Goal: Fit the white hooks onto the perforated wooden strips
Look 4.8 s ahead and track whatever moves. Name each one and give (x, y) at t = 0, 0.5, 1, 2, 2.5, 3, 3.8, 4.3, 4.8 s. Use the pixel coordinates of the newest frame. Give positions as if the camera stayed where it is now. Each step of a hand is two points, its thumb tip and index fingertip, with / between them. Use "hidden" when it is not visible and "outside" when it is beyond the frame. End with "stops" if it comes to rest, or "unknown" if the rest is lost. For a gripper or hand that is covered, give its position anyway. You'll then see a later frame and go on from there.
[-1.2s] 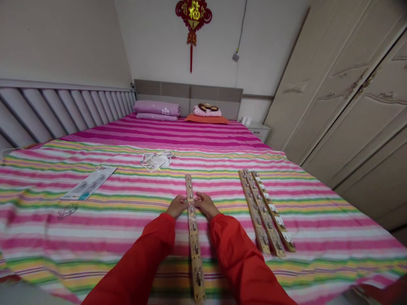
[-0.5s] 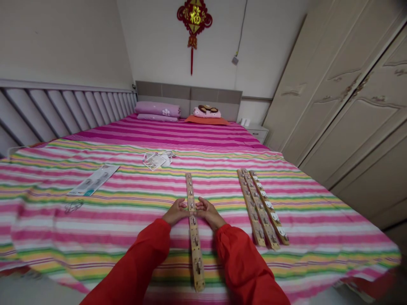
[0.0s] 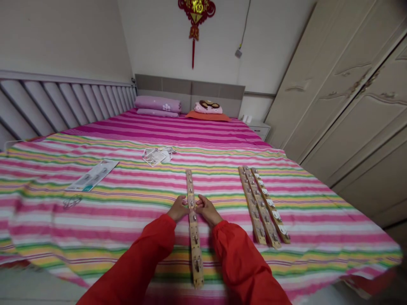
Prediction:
perforated wooden strip with hooks: (193, 215) (193, 215) (193, 216) (193, 215) (193, 217) (193, 217) (193, 217) (191, 214) (179, 194)
left hand: (194, 211)/(186, 198) (192, 211)/(185, 195) (195, 219)/(183, 198) (193, 219)/(186, 198) (183, 245)/(174, 210) (188, 235)/(158, 198) (177, 237)/(178, 232) (202, 261)/(184, 232) (181, 209)/(172, 198)
right hand: (194, 209)/(195, 195) (195, 210)/(195, 193) (192, 210)/(195, 194) (196, 207)/(197, 193) (220, 242)/(221, 219) (229, 238)/(248, 207) (211, 246)/(196, 256) (204, 238)/(189, 244) (187, 209)/(174, 209)

